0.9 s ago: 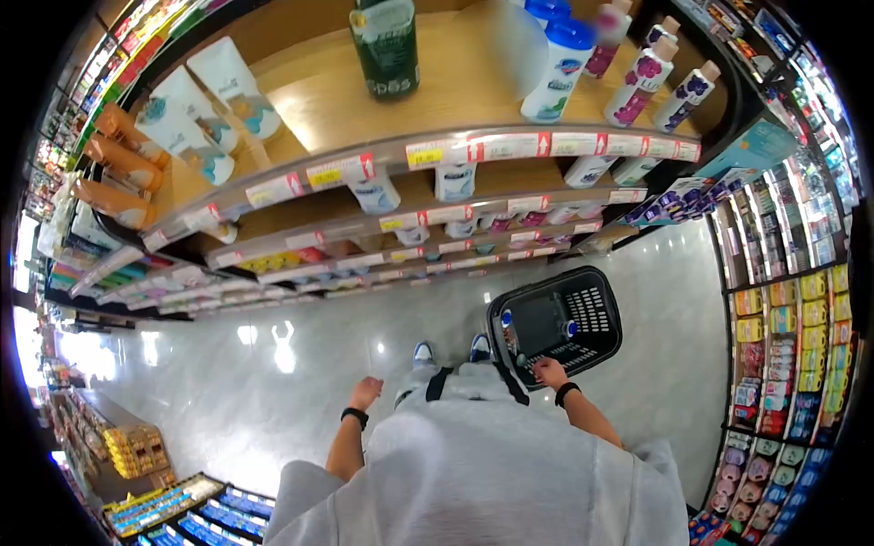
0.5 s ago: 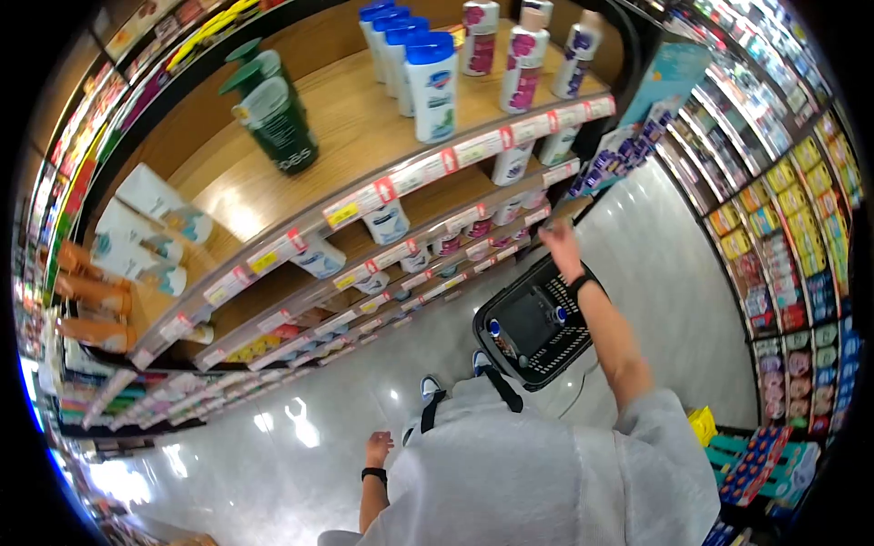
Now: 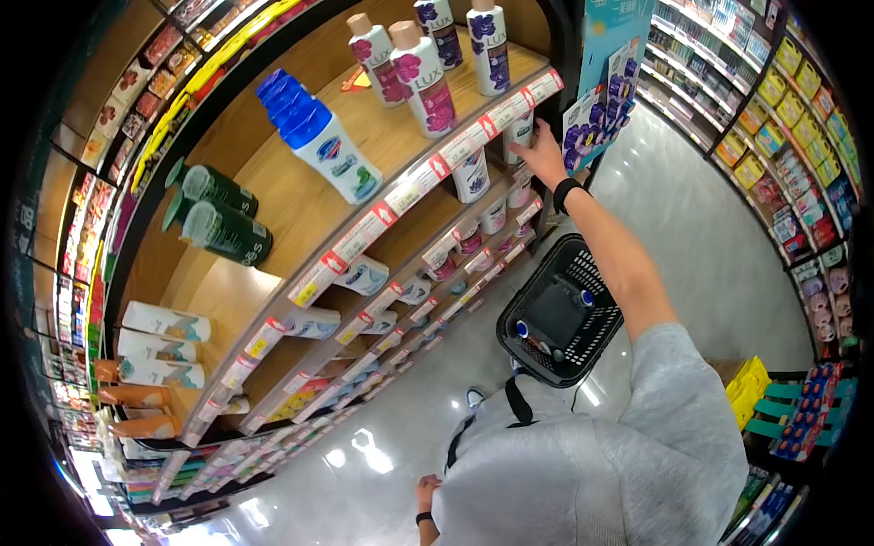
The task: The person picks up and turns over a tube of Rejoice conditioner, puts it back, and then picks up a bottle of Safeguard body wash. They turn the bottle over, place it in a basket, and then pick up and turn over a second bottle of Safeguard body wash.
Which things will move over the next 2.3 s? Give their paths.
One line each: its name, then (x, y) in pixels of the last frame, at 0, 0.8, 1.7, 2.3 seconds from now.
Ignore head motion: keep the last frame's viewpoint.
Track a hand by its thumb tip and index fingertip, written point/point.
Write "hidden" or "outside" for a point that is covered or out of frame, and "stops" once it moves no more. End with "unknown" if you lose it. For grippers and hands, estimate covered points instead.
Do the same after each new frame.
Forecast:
white Safeguard body wash bottle with blue cap and green label: (518, 135) (510, 145) (442, 343) (366, 416)
left hand: (434, 477)/(435, 473) (447, 479)/(448, 477) (435, 400)/(429, 379) (339, 451)/(357, 420)
right hand: (511, 144)/(541, 120) (497, 120)/(512, 101) (439, 381)/(445, 338) (395, 471)/(362, 413)

